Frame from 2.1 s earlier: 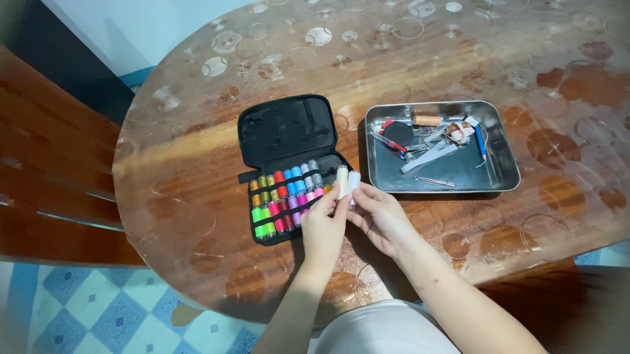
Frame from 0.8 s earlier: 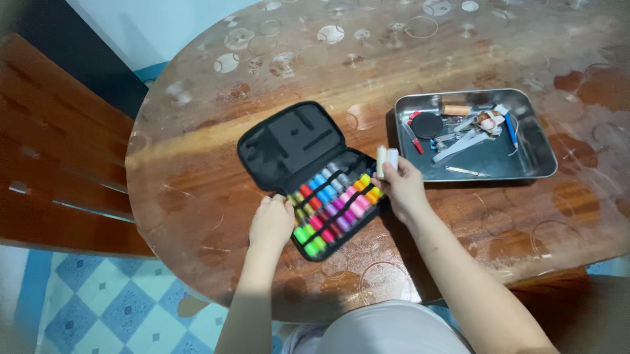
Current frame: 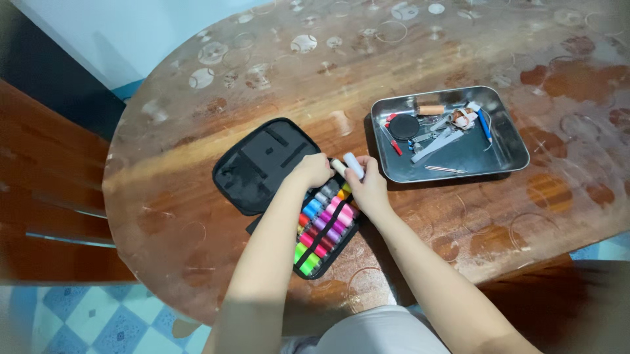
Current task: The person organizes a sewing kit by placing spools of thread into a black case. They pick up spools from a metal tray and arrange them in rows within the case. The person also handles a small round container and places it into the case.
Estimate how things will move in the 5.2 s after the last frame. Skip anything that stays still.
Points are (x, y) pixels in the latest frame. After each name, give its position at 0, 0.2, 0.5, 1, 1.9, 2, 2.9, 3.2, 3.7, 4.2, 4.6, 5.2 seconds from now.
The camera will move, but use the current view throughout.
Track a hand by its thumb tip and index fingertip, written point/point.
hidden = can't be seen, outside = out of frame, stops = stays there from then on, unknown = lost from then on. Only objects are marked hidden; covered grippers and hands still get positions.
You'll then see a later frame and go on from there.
cream thread spool: (340, 168) (340, 170) (336, 176) (334, 175) (329, 173) (329, 173) (329, 173) (329, 173) (329, 173) (329, 173) (329, 173) (324, 173)
white thread spool: (353, 165) (354, 166) (348, 169) (334, 172) (346, 168) (344, 171) (336, 170) (334, 168) (330, 170) stops
left hand: (334, 173)/(325, 171) (332, 174)/(328, 166) (329, 165)/(315, 152) (323, 163)/(313, 152) (331, 165)/(329, 151) (331, 159)/(321, 147) (331, 157)/(311, 144) (329, 157)/(308, 143) (325, 154)/(309, 151) (318, 160)/(308, 154) (322, 175)/(316, 161) (331, 183)/(314, 165)
right hand: (347, 171)/(358, 160) (348, 173)/(359, 162) (344, 175)/(354, 165) (329, 181)/(338, 169) (347, 174)/(351, 166) (345, 175)/(348, 168) (331, 175)/(338, 168) (341, 174)/(340, 167) stops

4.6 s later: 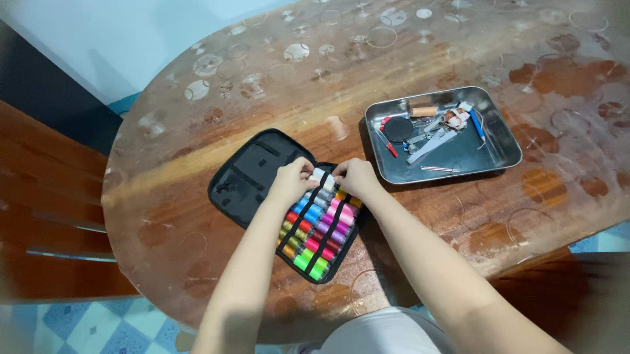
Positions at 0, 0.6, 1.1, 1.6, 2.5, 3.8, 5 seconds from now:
black zippered sewing case: (285, 204) (285, 204) (290, 203) (289, 205) (294, 191) (296, 192) (304, 186)
white thread spool: (324, 177) (325, 176) (338, 176) stops
left hand: (319, 183)/(312, 170) (328, 191)/(310, 174) (295, 187)/(286, 179) (307, 236)/(296, 218) (288, 213)/(275, 195) (345, 241)/(299, 209) (401, 237)/(386, 201)
right hand: (335, 180)/(334, 176) (336, 182)/(335, 177) (338, 176)/(330, 167) (337, 179)/(322, 171) (333, 192)/(327, 172) (315, 194)/(311, 184) (422, 110)/(431, 107)

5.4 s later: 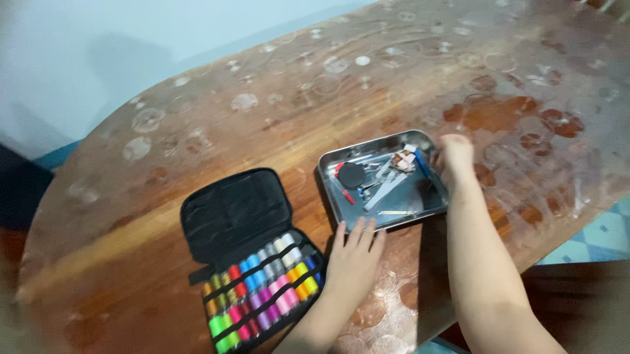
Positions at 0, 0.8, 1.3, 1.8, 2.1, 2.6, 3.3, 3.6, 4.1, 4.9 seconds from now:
peach thread spool: hidden hidden (369, 213) (344, 238) (337, 245) (306, 253) (297, 251) (324, 238) (326, 237) (305, 240)
brown thread spool: hidden hidden (337, 228) (304, 249) (290, 244) (291, 252) (284, 258) (312, 239) (314, 234) (296, 236)
rectangular metal tray: (384, 182) (373, 182) (362, 210) stops
left hand: (380, 263)/(380, 230) (369, 268)/(363, 239) (318, 233)/(329, 228) (298, 268)/(288, 248) (281, 265)/(279, 250) (290, 271)/(290, 263) (298, 275)/(288, 269) (272, 258)/(263, 242) (301, 239)/(294, 232) (302, 221)/(297, 223)
right hand: (430, 139)/(433, 134) (381, 170)/(378, 159) (348, 214)/(340, 205) (316, 253)/(314, 239) (336, 227)/(324, 208) (304, 254)/(301, 216) (290, 260)/(281, 252) (316, 245)/(309, 242) (317, 244)/(320, 232) (304, 247)/(306, 237)

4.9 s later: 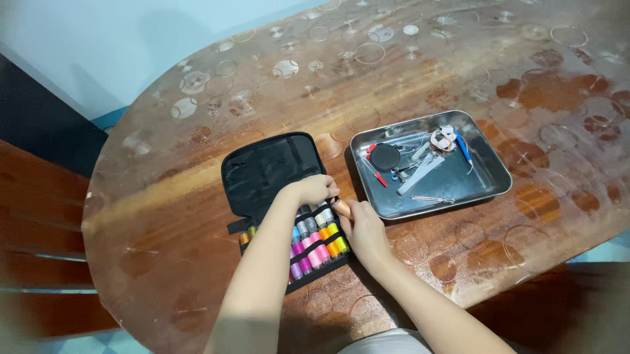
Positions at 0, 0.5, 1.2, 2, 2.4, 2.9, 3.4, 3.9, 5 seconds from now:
peach thread spool: (343, 208) (339, 216) (341, 202) (357, 196) (343, 196) (340, 199) (338, 196) (340, 198) (333, 198)
brown thread spool: (335, 203) (331, 198) (327, 199) stops
left hand: (338, 192)/(333, 194) (337, 186)/(335, 194) (338, 188)/(332, 188) (340, 190)/(336, 188) (342, 188)/(338, 188) (343, 182)/(338, 183) (342, 181)/(336, 185) (343, 184)/(338, 183) (329, 185)/(327, 165)
right hand: (341, 214)/(345, 205) (347, 218)/(336, 204) (338, 205)/(337, 200) (346, 194)/(355, 194) (346, 201)/(350, 197) (339, 200)/(347, 204) (338, 196)/(345, 201) (341, 203)/(343, 196) (337, 203)/(340, 200)

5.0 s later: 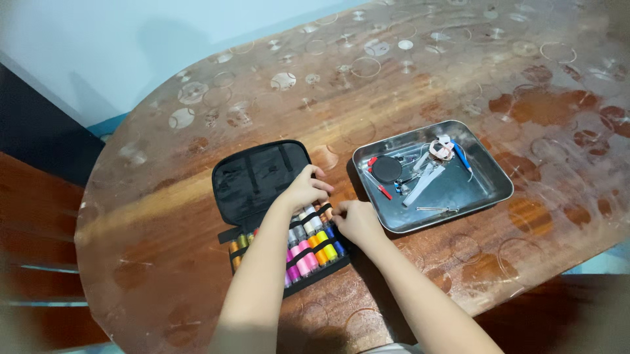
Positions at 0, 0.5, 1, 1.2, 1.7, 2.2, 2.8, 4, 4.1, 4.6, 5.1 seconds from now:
peach thread spool: (329, 211) (323, 209) (321, 221) (320, 222) (321, 227) (319, 227) (320, 225) (311, 228) stops
left hand: (325, 198)/(322, 177) (311, 187)/(307, 183) (324, 208)/(323, 199) (323, 208)/(321, 204) (318, 213)/(317, 208) (314, 209)/(312, 207) (315, 212)/(312, 206) (233, 250)/(224, 255) (239, 250)/(222, 246) (242, 250)/(223, 237) (306, 216)/(298, 216)
right hand: (333, 216)/(336, 213) (333, 208)/(335, 205) (331, 220)/(335, 224) (328, 220)/(335, 225) (328, 220)/(337, 219) (326, 213)/(332, 213) (326, 210)/(331, 211) (313, 216)/(321, 210) (309, 219)/(319, 208) (307, 227)/(314, 215) (307, 223)/(312, 212)

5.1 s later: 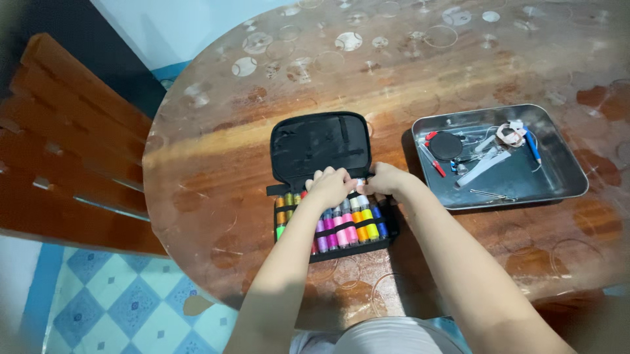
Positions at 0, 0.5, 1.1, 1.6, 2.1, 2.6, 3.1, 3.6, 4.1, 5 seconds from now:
left hand: (356, 185)/(348, 184) (355, 188)/(345, 187) (346, 194)/(345, 176) (359, 226)/(346, 190) (357, 227)/(343, 191) (360, 226)/(338, 187) (355, 232)/(318, 188) (351, 234)/(318, 188) (324, 224)/(317, 190) (316, 233)/(294, 204)
right hand: (357, 192)/(362, 183) (357, 194)/(365, 185) (357, 202)/(374, 172) (357, 207)/(368, 175) (369, 242)/(363, 176) (365, 230)/(358, 174) (367, 239)/(352, 180) (359, 240)/(366, 195) (383, 205)/(369, 179) (373, 227)/(370, 210)

